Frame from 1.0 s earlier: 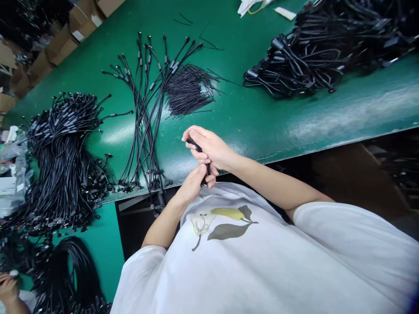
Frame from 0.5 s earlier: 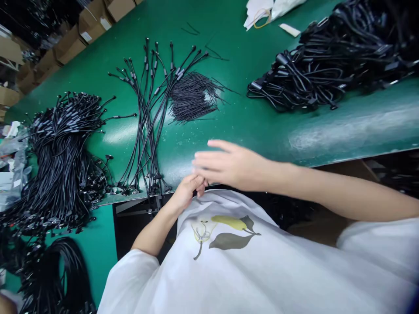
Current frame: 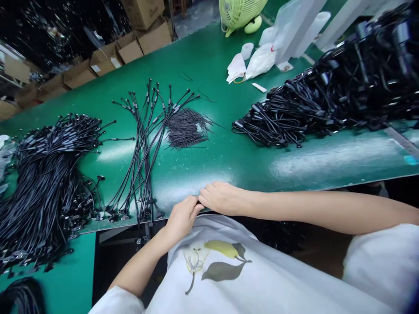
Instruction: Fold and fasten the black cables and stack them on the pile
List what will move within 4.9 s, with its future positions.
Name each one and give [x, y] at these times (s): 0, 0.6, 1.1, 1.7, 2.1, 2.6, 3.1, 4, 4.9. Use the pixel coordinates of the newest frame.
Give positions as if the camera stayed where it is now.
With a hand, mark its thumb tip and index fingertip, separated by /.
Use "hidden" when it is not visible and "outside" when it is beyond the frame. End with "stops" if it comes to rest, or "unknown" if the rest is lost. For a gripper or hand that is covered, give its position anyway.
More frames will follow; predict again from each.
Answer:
folded black cable: [198, 203] [181, 180] [178, 187] [179, 194] [178, 191] [167, 186] [187, 190] [194, 191] [177, 185]
black twist tie: [220, 126] [220, 126] [217, 129] [217, 154] [218, 156] [190, 201] [187, 182] hidden [169, 192]
left hand: [201, 204]/[199, 210] [184, 184]/[185, 190] [180, 192]/[184, 196] [180, 200]/[185, 206] [180, 194]/[184, 203] [171, 188]/[177, 192] [186, 194]/[189, 189] [192, 198]/[200, 194] [175, 187]/[184, 178]
right hand: [205, 200]/[208, 202] [227, 128]/[230, 126] [222, 132]/[227, 128] [223, 149]/[225, 145] [220, 155]/[223, 155] [201, 199]/[198, 198] [194, 182]/[190, 183] [193, 208]/[191, 202] [179, 189]/[185, 195]

